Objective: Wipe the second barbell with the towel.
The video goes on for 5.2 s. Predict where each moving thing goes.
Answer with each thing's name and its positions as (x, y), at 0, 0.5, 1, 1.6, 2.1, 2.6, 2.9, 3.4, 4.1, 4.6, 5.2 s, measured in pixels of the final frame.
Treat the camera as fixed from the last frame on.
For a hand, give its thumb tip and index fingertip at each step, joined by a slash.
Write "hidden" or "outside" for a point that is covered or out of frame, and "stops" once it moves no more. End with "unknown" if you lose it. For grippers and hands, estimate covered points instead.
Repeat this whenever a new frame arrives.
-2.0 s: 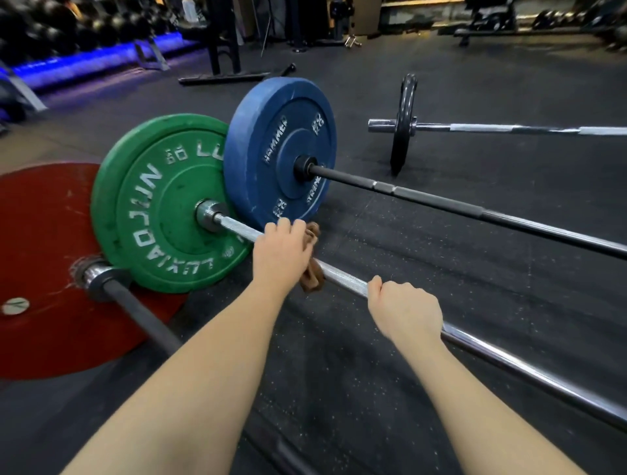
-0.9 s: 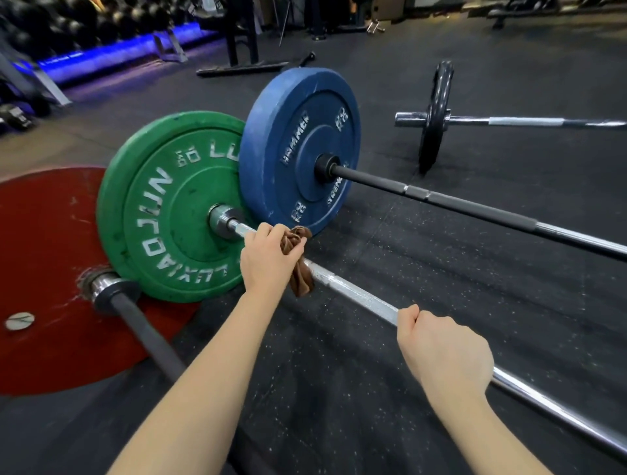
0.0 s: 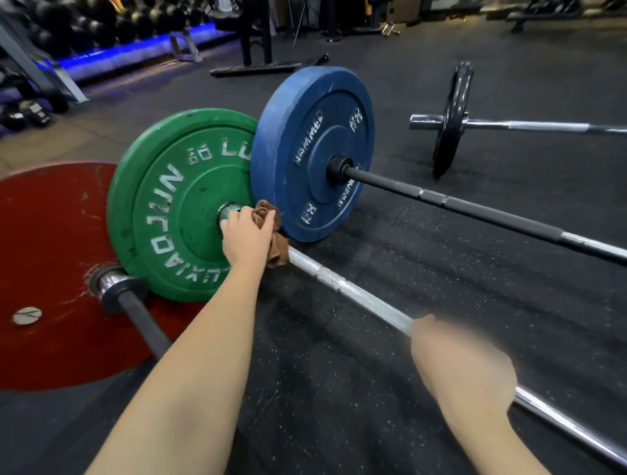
brown towel: (273, 235) (281, 241) (253, 257) (278, 256) (275, 254) (288, 261) (281, 256) (292, 263) (312, 277) (322, 283) (325, 284)
left hand: (271, 212)/(253, 221) (286, 231)/(265, 229) (246, 256)/(241, 262) (273, 221)/(271, 235) (278, 226)/(273, 232) (291, 228)/(284, 241) (283, 226)/(274, 239) (294, 224)/(281, 243) (324, 244)/(291, 264) (342, 258)/(312, 272) (342, 266)/(313, 267)
right hand: (444, 329)/(429, 318) (442, 331)/(428, 312) (446, 320)/(438, 338) (445, 320)/(441, 339) (443, 317)/(441, 343) (440, 322)/(436, 328) (440, 319)/(440, 342) (444, 319)/(442, 340) (441, 321)/(441, 346) (443, 324)/(439, 344) (432, 317)/(449, 358)

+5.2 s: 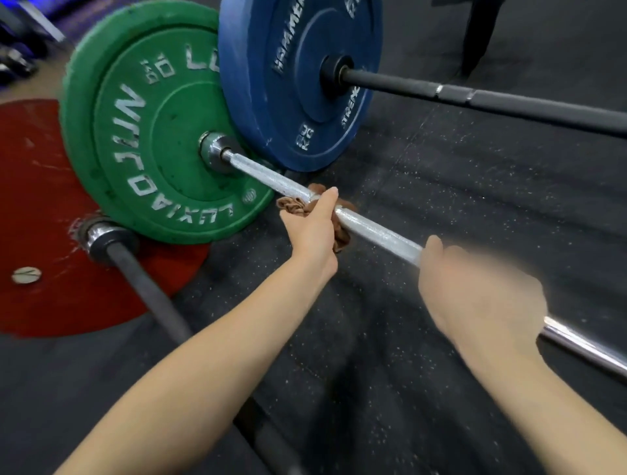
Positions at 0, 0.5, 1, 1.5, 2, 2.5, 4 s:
brown towel: (321, 215) (334, 248) (339, 232) (372, 261) (379, 259) (379, 263) (401, 279)
left hand: (338, 194)/(309, 198) (349, 205)/(339, 233) (360, 197)/(337, 201) (397, 216)/(369, 221) (385, 212)/(353, 222) (375, 212)/(352, 232) (383, 218)/(374, 244)
right hand: (441, 244)/(460, 289) (449, 326)/(465, 276) (482, 303)/(476, 289) (515, 331)/(533, 309) (520, 335)/(534, 308) (554, 348)/(566, 323) (565, 347)/(579, 329)

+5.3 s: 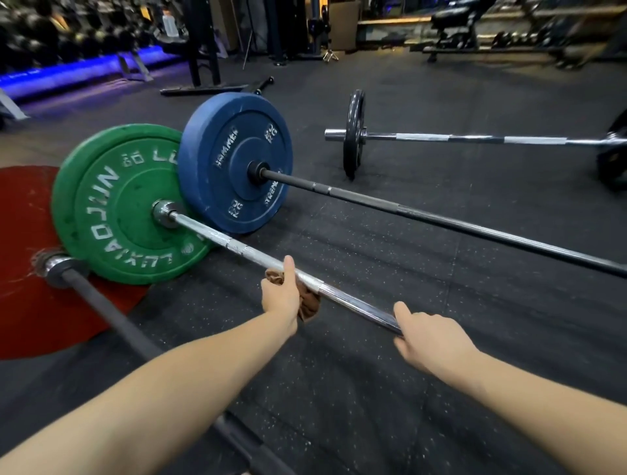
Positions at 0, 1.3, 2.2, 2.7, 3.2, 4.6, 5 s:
brown towel: (302, 296) (351, 320) (357, 340) (374, 348) (371, 346) (419, 361) (381, 344)
left hand: (287, 256)/(283, 277) (355, 279)/(339, 294) (337, 289)/(360, 315) (321, 326)/(338, 280) (339, 288)/(343, 290) (356, 286)/(342, 288) (357, 286)/(344, 284)
right hand: (394, 332)/(400, 315) (388, 336)/(399, 306) (351, 335)/(356, 334) (376, 337)/(374, 329) (368, 329)/(367, 323) (403, 362)/(424, 372) (372, 353)/(386, 347)

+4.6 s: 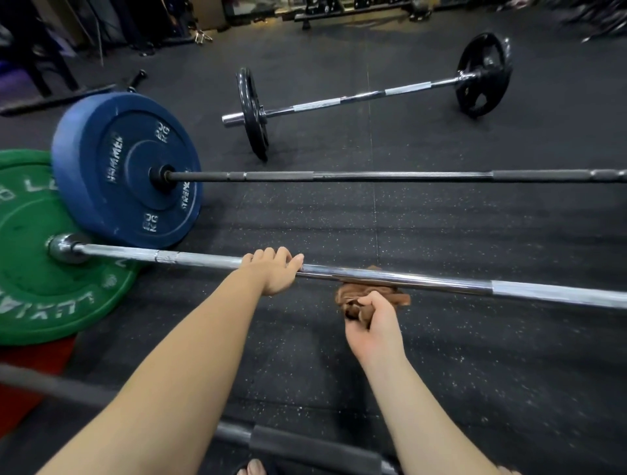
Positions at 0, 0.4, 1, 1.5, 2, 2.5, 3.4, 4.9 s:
brown towel: (367, 298) (334, 296) (363, 297) (375, 291) (358, 301) (375, 300) (536, 341) (528, 329)
left hand: (297, 256)/(286, 262) (299, 255)/(287, 259) (299, 255)/(288, 259) (300, 255)/(288, 262) (368, 270)/(361, 263) (345, 270)/(349, 266) (448, 318)/(450, 277) (447, 309)/(441, 285)
right hand: (355, 304)/(373, 304) (328, 307)/(338, 297) (354, 288)/(367, 289) (361, 288)/(375, 283) (340, 287)/(345, 283) (366, 300)/(380, 287) (524, 341)/(526, 320) (516, 331)/(519, 314)

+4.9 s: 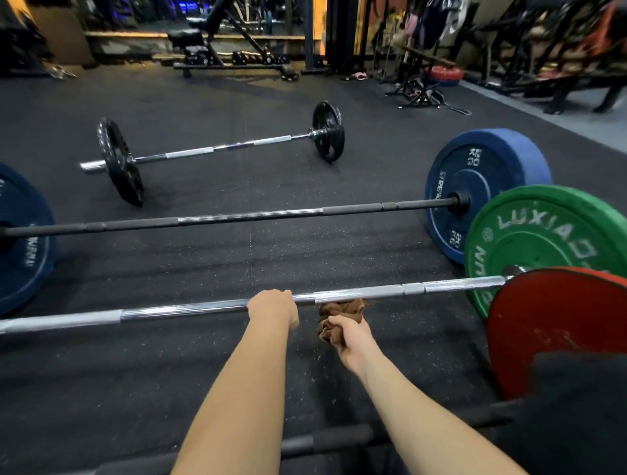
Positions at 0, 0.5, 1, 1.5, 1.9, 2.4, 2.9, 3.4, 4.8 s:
brown towel: (338, 320) (347, 317) (354, 316) (339, 317) (367, 315) (378, 312) (394, 312) (396, 310) (392, 305)
left hand: (281, 318)/(282, 300) (278, 322)/(284, 289) (278, 321)/(285, 289) (282, 321)/(284, 290) (286, 323)/(284, 290) (303, 305)/(290, 302) (328, 286)/(325, 294) (346, 290)/(329, 294) (343, 277)/(334, 272)
right hand: (329, 324)/(334, 311) (335, 317)/(347, 308) (356, 319)/(360, 309) (346, 321)/(349, 310) (359, 316)/(362, 308) (367, 311)/(372, 306) (385, 309)/(391, 307) (387, 308)/(393, 305) (415, 287)/(403, 288)

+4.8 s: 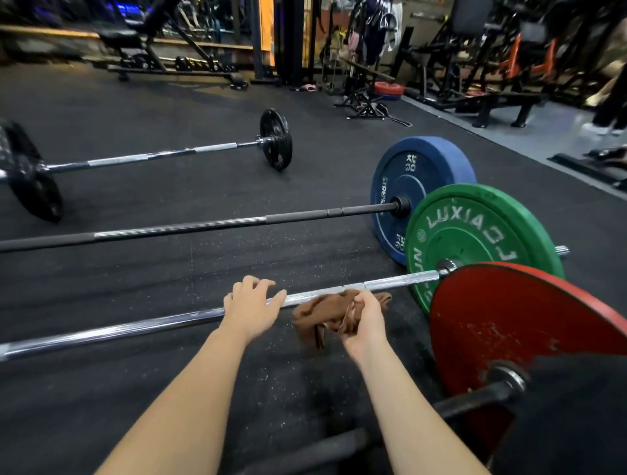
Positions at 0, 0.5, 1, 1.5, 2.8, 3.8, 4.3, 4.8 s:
brown towel: (335, 313) (341, 325) (369, 322) (355, 299) (375, 294) (378, 292) (380, 288) (395, 288)
left hand: (282, 288)/(274, 283) (328, 325)/(335, 318) (314, 305)/(301, 295) (317, 293)/(301, 290) (322, 297)/(302, 291) (323, 295)/(300, 290) stops
right hand: (356, 293)/(346, 295) (349, 311)/(327, 315) (369, 317)/(361, 309) (343, 277)/(354, 289) (372, 270)/(370, 279) (361, 298)/(366, 292) (365, 291)/(374, 283) (375, 292)/(391, 288)

